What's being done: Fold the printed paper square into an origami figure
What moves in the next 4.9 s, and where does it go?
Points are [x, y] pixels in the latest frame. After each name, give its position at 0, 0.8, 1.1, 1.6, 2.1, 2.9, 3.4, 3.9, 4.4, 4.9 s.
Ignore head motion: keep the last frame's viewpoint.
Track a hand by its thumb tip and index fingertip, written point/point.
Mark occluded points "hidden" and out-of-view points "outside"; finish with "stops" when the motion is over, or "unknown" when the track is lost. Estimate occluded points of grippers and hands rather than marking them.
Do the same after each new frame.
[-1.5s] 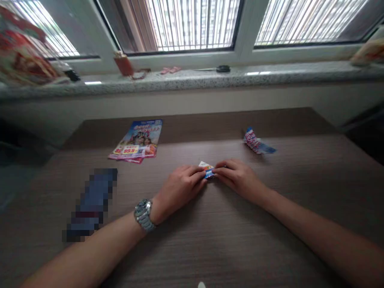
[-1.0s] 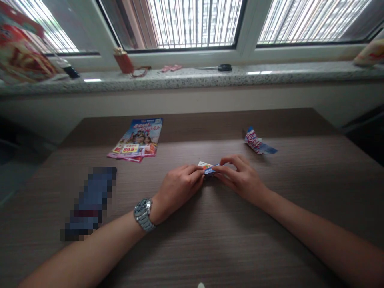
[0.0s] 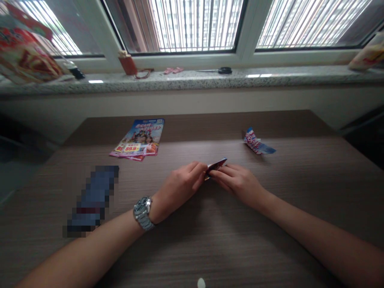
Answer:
left hand: [205, 175]/[206, 174] [202, 177]/[204, 178] [203, 179]/[203, 180] [200, 180]/[202, 178] [199, 182]/[206, 175] [200, 178]/[204, 176] [201, 178]/[204, 174] [201, 173]/[201, 161] [204, 173]/[204, 171] [205, 176]/[204, 174]
right hand: [216, 180]/[209, 175] [215, 182]/[211, 177] [214, 183]/[212, 180] [219, 180]/[215, 177] [223, 178]/[218, 174] [224, 175]/[220, 172] [223, 174]/[223, 172] [222, 172]/[222, 165] [220, 172]/[220, 170] [217, 175]/[216, 165]

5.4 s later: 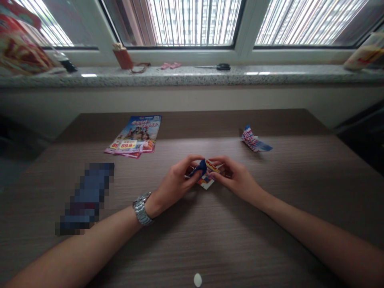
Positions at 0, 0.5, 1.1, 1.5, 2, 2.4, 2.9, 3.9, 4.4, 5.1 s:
left hand: [202, 173]/[205, 161] [206, 180]/[206, 163] [201, 174]/[203, 169] [200, 174]/[203, 167] [202, 176]/[203, 171] [201, 175]/[203, 170] [200, 175]/[204, 170] [198, 177]/[206, 167] [197, 171]/[204, 164] [205, 185]/[216, 179]
right hand: [211, 175]/[209, 163] [210, 177]/[206, 166] [209, 178]/[203, 167] [211, 176]/[201, 168] [210, 176]/[203, 169] [208, 179]/[203, 173] [208, 183]/[201, 176] [212, 177]/[206, 173] [216, 168]/[211, 168] [214, 168]/[215, 168]

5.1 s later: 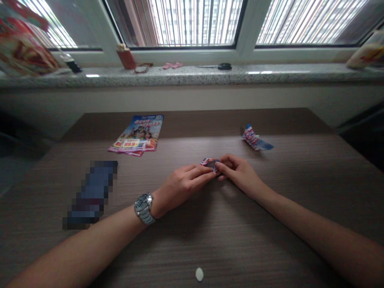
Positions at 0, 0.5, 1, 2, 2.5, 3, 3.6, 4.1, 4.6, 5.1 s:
colorful folded paper square: [209, 166] [210, 175] [209, 176] stops
left hand: [207, 182]/[217, 177] [205, 175]/[209, 167] [205, 176]/[207, 169] [204, 175]/[207, 165] [205, 176]/[207, 163] [205, 174]/[207, 168] stops
right hand: [215, 165]/[216, 166] [214, 168]/[217, 171] [215, 168]/[212, 168] [211, 177]/[209, 167] [210, 177]/[209, 168] [212, 176]/[208, 169] [211, 178]/[207, 172] [211, 180]/[205, 171] stops

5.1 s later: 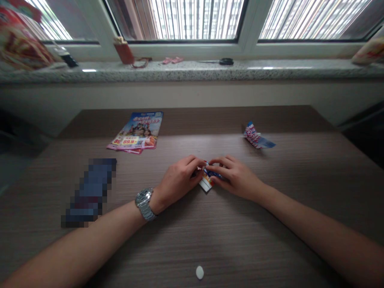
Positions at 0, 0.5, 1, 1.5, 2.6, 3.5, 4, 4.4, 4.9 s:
colorful folded paper square: [208, 176] [209, 176] [209, 172] [210, 168] [210, 166] [203, 158] [207, 168] [207, 170] [207, 171]
left hand: [202, 172]/[205, 168] [206, 177]/[209, 173] [206, 177]/[212, 167] [207, 183]/[215, 169] [204, 188]/[215, 177] [202, 177]/[205, 159] [204, 181]/[210, 169] [205, 179]/[210, 173] [203, 178]/[207, 172]
right hand: [212, 179]/[206, 170] [216, 173]/[211, 169] [215, 173]/[207, 161] [216, 170]/[208, 154] [211, 177]/[209, 154] [214, 180]/[206, 165] [217, 176]/[207, 167] [218, 179]/[209, 173] [218, 175]/[212, 175]

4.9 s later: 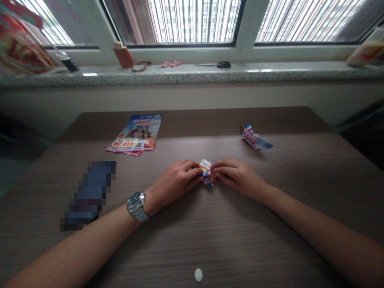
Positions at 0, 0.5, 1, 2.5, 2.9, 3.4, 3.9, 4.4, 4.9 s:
left hand: [202, 180]/[206, 174] [200, 176]/[197, 177] [200, 173]/[197, 171] [201, 170]/[202, 166] [201, 169]/[203, 163] [199, 172]/[199, 168] [199, 173]/[200, 172] [200, 168]/[198, 161] [202, 167]/[200, 166]
right hand: [217, 177]/[211, 177] [217, 173]/[213, 174] [213, 168]/[211, 170] [211, 172]/[212, 168] [214, 169]/[215, 165] [216, 170]/[215, 165] [217, 171]/[214, 165] [217, 169]/[216, 166] [217, 168]/[217, 166]

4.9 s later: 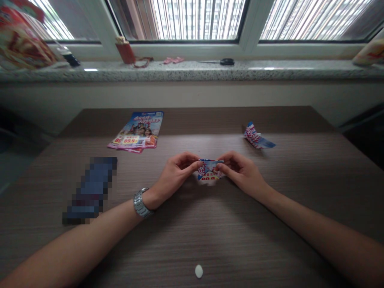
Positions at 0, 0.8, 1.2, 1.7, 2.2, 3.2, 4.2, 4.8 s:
colorful folded paper square: [209, 170] [210, 171] [209, 172] [211, 169] [214, 171] [219, 175] [213, 171] [211, 173]
left hand: [203, 165]/[201, 164] [203, 165]/[201, 162] [202, 164]/[200, 165] [202, 164]/[202, 162] [202, 167]/[203, 168] [209, 181]/[207, 184] [204, 167]/[203, 166] [205, 169]/[206, 163]

